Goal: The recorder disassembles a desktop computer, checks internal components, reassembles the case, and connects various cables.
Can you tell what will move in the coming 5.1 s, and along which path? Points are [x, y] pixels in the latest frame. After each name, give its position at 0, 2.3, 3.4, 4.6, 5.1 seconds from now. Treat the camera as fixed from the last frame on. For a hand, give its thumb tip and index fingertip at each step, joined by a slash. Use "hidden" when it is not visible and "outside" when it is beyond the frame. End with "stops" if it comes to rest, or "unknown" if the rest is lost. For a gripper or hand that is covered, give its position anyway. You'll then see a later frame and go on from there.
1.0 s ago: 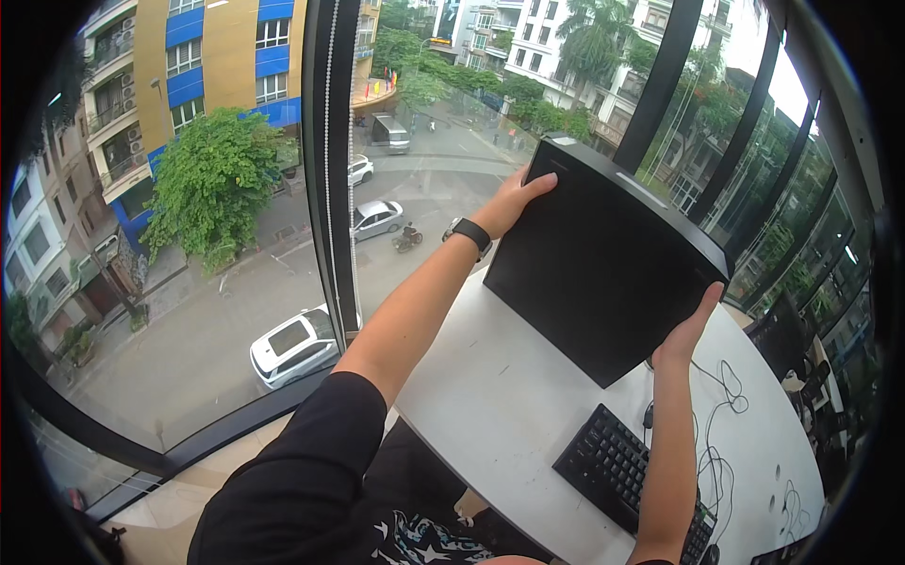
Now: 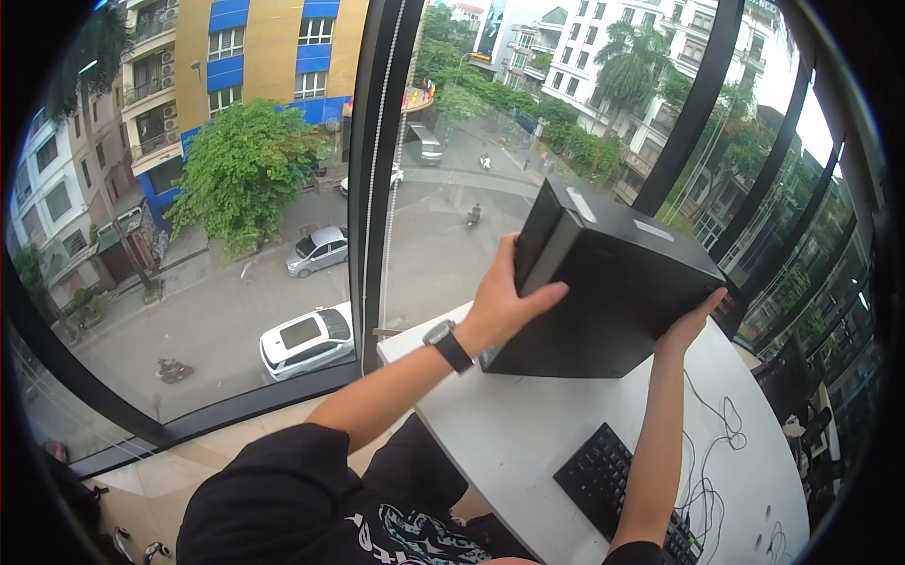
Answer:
black desktop computer case: [601, 290] [521, 313] [627, 295] [642, 292] [646, 291]
left hand: [561, 290]/[535, 239] [581, 219]/[598, 208] [565, 214]/[548, 222] [617, 239]/[574, 175] [627, 237]/[604, 169]

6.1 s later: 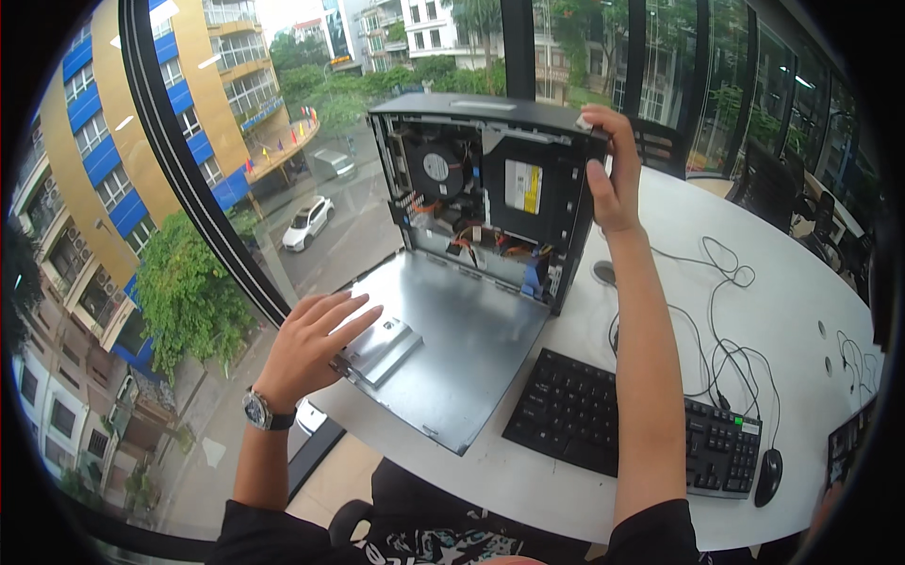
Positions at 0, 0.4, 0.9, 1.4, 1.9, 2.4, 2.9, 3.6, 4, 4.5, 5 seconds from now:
black optical drive with yellow label: [526, 186] [526, 186] [526, 186] [526, 186] [526, 186] [526, 186] [526, 186] [521, 186] [508, 215] [461, 311] [483, 327]
left hand: [349, 340]/[373, 307] [349, 348]/[380, 319] [370, 411]/[381, 343] [368, 407]/[383, 348] [364, 411]/[390, 354] [447, 237]/[434, 224] [421, 257]/[406, 246] [492, 189]/[452, 182] [472, 226]/[455, 218] [431, 273]/[437, 280] [462, 302]/[432, 318]

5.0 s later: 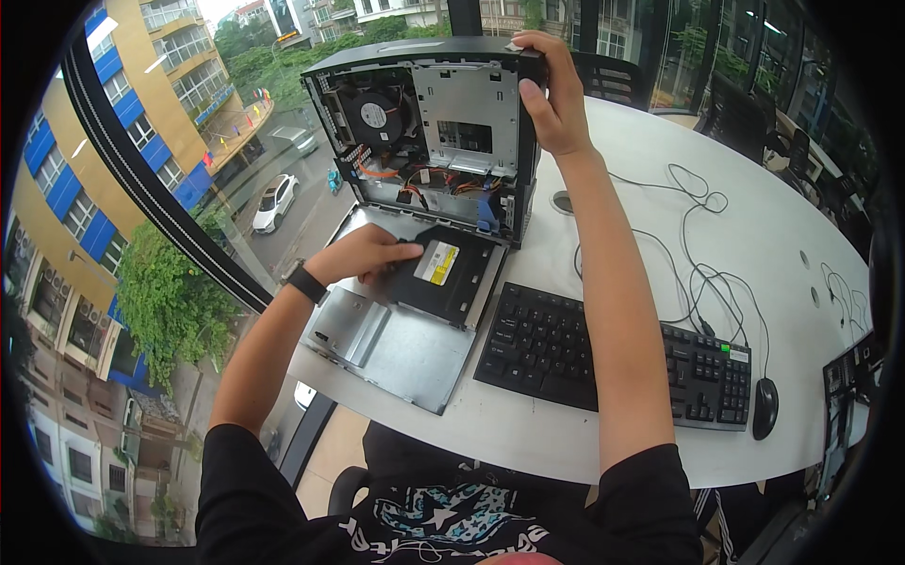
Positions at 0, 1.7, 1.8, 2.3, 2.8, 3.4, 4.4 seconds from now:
black desktop computer case: [427, 138] [432, 134] [429, 134] [431, 132] [418, 143] [426, 142] [438, 123]
metal drive cage with blue latch: [468, 124] [485, 132] [485, 132] [478, 131] [478, 168] [445, 281] [437, 273]
left hand: [419, 247]/[392, 268] [490, 94]/[491, 37] [489, 96]/[488, 34] [408, 108]/[450, 36] [414, 115]/[446, 32] [417, 107]/[443, 37] [428, 101]/[450, 34]
right hand: [520, 83]/[522, 44] [473, 187]/[474, 179] [475, 191]/[477, 184] [471, 188]/[476, 188] [475, 239]/[477, 240] [439, 344]/[442, 338] [433, 234]/[459, 228]

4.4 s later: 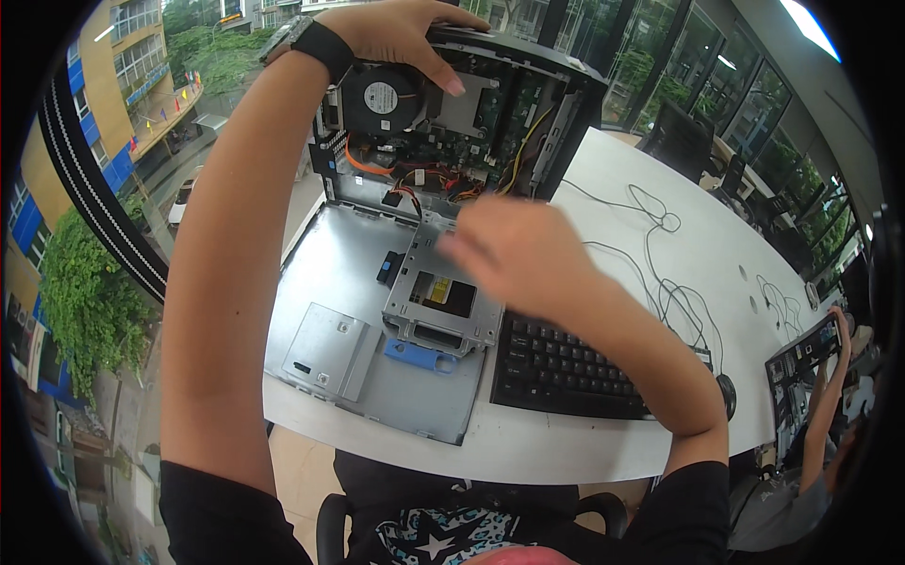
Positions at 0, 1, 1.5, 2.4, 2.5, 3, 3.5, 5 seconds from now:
black desktop computer case: [452, 120] [444, 137] [453, 143] [455, 121] [452, 122] [449, 120] [452, 121] [425, 131]
left hand: [453, 94]/[484, 28] [510, 79]/[489, 25] [507, 77]/[488, 26] [510, 91]/[488, 38] [510, 91]/[487, 37] [511, 92]/[490, 40] [511, 91]/[491, 39] [470, 65]/[490, 26]
right hand: [454, 247]/[479, 241] [545, 63]/[556, 49] [548, 59]/[559, 45] [482, 165]/[474, 162] [482, 166]/[476, 163] [494, 162]/[483, 157] [487, 166]/[480, 159] [501, 104]/[526, 116]

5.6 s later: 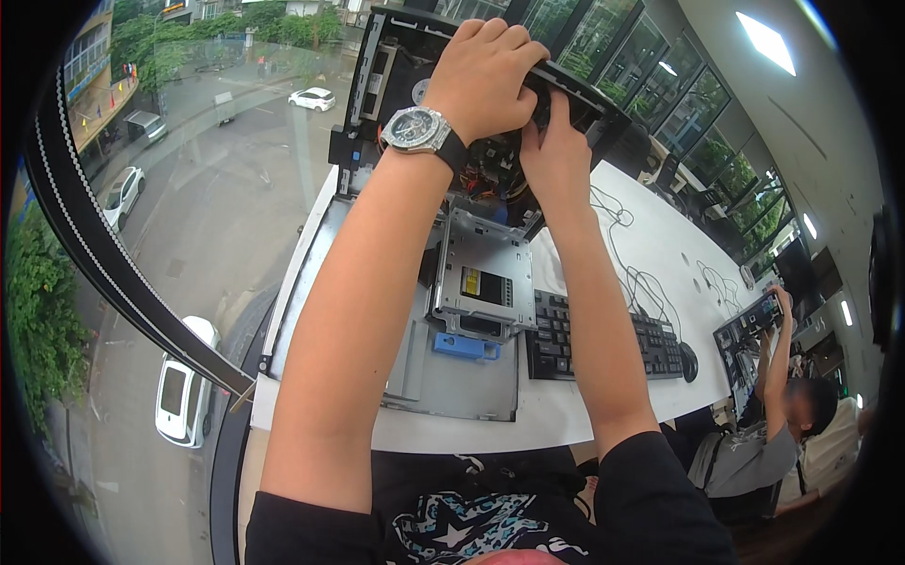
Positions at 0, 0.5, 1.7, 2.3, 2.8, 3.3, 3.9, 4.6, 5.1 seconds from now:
black desktop computer case: [474, 141] [478, 143] [480, 143] [478, 141] [465, 127] [449, 140] stops
RAM stick: hidden [543, 116] [539, 152] [481, 245] stops
black office chair: hidden hidden hidden [507, 490] [577, 487] [616, 482] [586, 480] [427, 557] outside
left hand: [519, 79]/[542, 54] [527, 78]/[540, 52] [525, 77]/[540, 54] [525, 77]/[538, 51] [463, 65]/[490, 36] [481, 533]/[483, 515] [380, 496]/[367, 463] outside/[268, 551] outside/[254, 554]
right hand: [530, 121]/[555, 91] [530, 124]/[551, 87] [539, 155]/[549, 172] [501, 280]/[502, 283] [593, 375]/[602, 375] [614, 486]/[632, 455] [589, 493]/[590, 480] [555, 551]/[558, 541] outside/[548, 558]

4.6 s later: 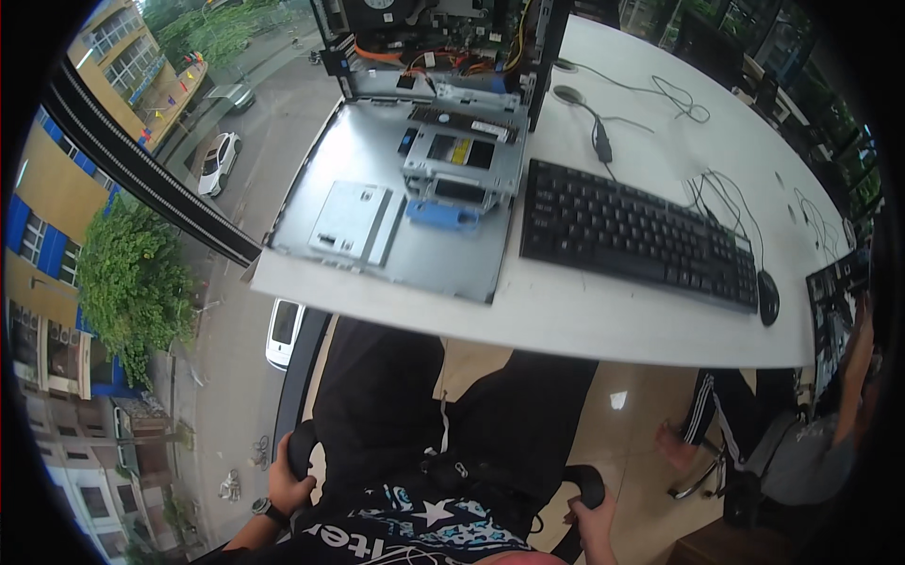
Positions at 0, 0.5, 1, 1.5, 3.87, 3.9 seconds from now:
black office chair: [441, 473] [414, 482] [409, 480] [414, 472] [406, 458] [405, 457]
left hand: [307, 479]/[287, 435] [291, 476]/[274, 436] [292, 479]/[271, 441] [294, 480]/[277, 443] [289, 454]/[273, 429] [288, 455]/[275, 430]
right hand: [569, 505]/[578, 494] [547, 518]/[558, 510] [549, 515]/[559, 508] [549, 517]/[560, 512] [546, 497]/[559, 481] [545, 505]/[560, 489]

